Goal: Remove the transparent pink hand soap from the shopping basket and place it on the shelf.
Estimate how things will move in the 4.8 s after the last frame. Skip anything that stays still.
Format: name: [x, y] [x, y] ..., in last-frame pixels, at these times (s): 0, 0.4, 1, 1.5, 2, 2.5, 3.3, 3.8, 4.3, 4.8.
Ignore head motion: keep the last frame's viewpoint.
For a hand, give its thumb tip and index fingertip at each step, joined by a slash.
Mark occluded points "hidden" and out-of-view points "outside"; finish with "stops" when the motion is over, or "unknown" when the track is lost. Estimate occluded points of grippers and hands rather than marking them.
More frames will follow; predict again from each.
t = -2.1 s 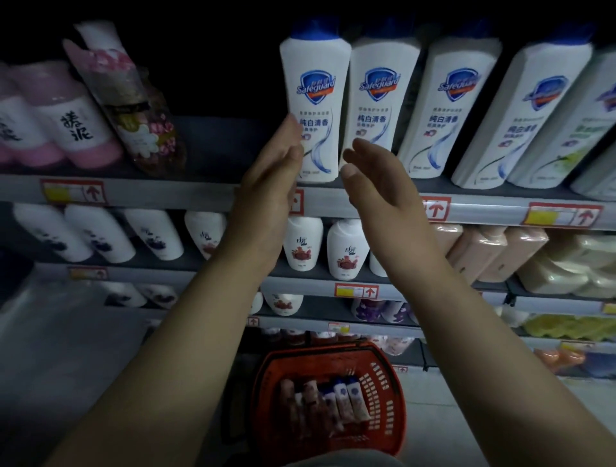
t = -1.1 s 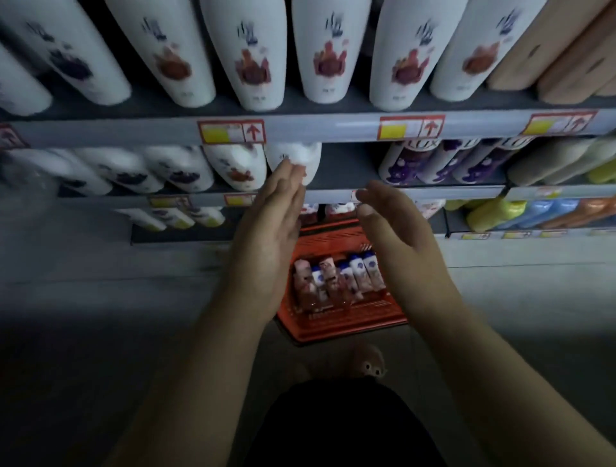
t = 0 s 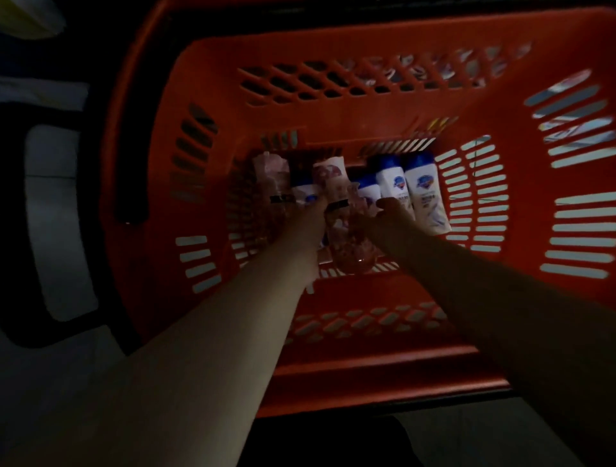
transparent pink hand soap pump bottle: [342, 214] [346, 208] [394, 42] hidden hidden hidden hidden hidden hidden hidden
left hand: [332, 188]/[350, 200] [332, 207]/[345, 209] unknown
right hand: [344, 212]/[352, 216] [337, 227]/[338, 221] unknown

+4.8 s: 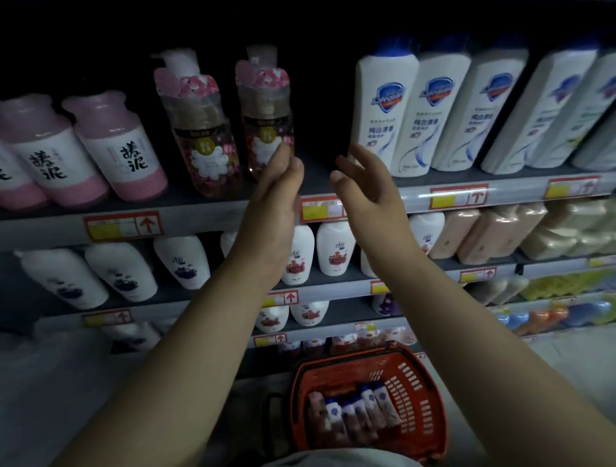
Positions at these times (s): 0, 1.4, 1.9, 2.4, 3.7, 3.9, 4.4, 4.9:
transparent pink hand soap pump bottle: [320, 418] [320, 418] [320, 418] [323, 419] [345, 379] [355, 370] [401, 333] [395, 262]
left hand: [298, 165]/[288, 143] [324, 367]/[322, 362] [333, 402]/[331, 410] [327, 417]/[324, 421] [340, 371]/[351, 373] [350, 364]/[363, 363] [402, 330]/[403, 321] [397, 257]/[368, 243]
right hand: [335, 176]/[350, 144] [345, 383]/[348, 371] [337, 413]/[339, 413] [327, 417]/[325, 421] [357, 378]/[346, 371] [364, 371]/[354, 364] [424, 339]/[397, 319] [415, 274]/[391, 246]

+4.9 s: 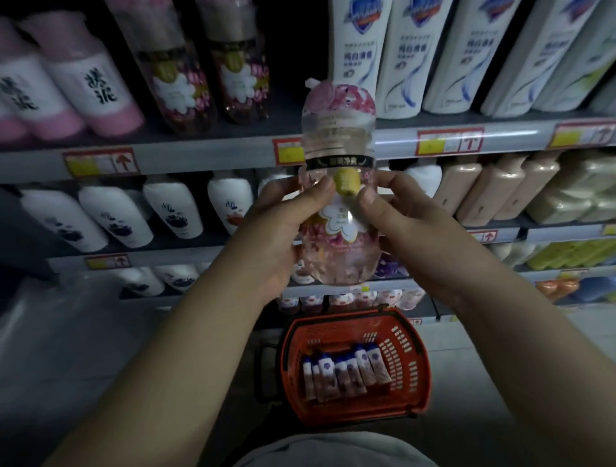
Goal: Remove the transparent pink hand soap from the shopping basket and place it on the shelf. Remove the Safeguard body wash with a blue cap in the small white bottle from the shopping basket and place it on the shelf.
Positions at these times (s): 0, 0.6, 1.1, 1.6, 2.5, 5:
transparent pink hand soap pump bottle: [340, 185] [279, 28] [288, 35] [291, 38] [297, 69] [297, 69]
small white lavender Safeguard bottle with blue cap: [328, 376] [328, 376] [328, 376] [328, 376] [328, 376] [322, 364]
left hand: [340, 178]/[327, 174] [276, 57]/[260, 35] [274, 79]/[264, 27] [282, 88]/[259, 37] [325, 117]/[318, 97] [320, 360]/[319, 359]
right hand: [351, 192]/[345, 174] [280, 80]/[311, 39] [297, 91]/[314, 40] [293, 87]/[315, 43] [372, 155]/[377, 124] [319, 364]/[319, 366]

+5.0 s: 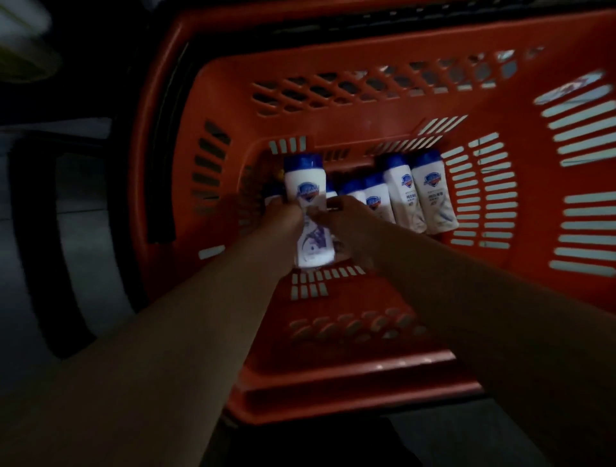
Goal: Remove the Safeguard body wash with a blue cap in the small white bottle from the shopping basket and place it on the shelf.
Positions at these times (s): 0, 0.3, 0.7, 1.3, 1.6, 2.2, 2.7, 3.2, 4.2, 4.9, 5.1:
left hand: [306, 201]/[302, 197] [288, 218]/[305, 183] unknown
right hand: [302, 211]/[304, 215] [287, 214]/[287, 208] unknown

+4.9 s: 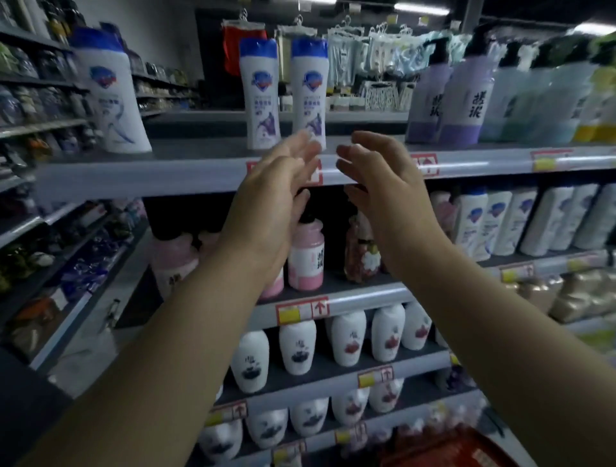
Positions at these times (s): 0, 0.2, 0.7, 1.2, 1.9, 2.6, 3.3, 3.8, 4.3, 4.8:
left hand: [299, 162]/[315, 130] [311, 208]/[326, 178] [420, 286]/[419, 258] [443, 369]/[438, 353] outside unknown
right hand: [350, 148]/[347, 138] [376, 206]/[364, 190] [476, 287]/[458, 273] [471, 381]/[463, 373] outside unknown

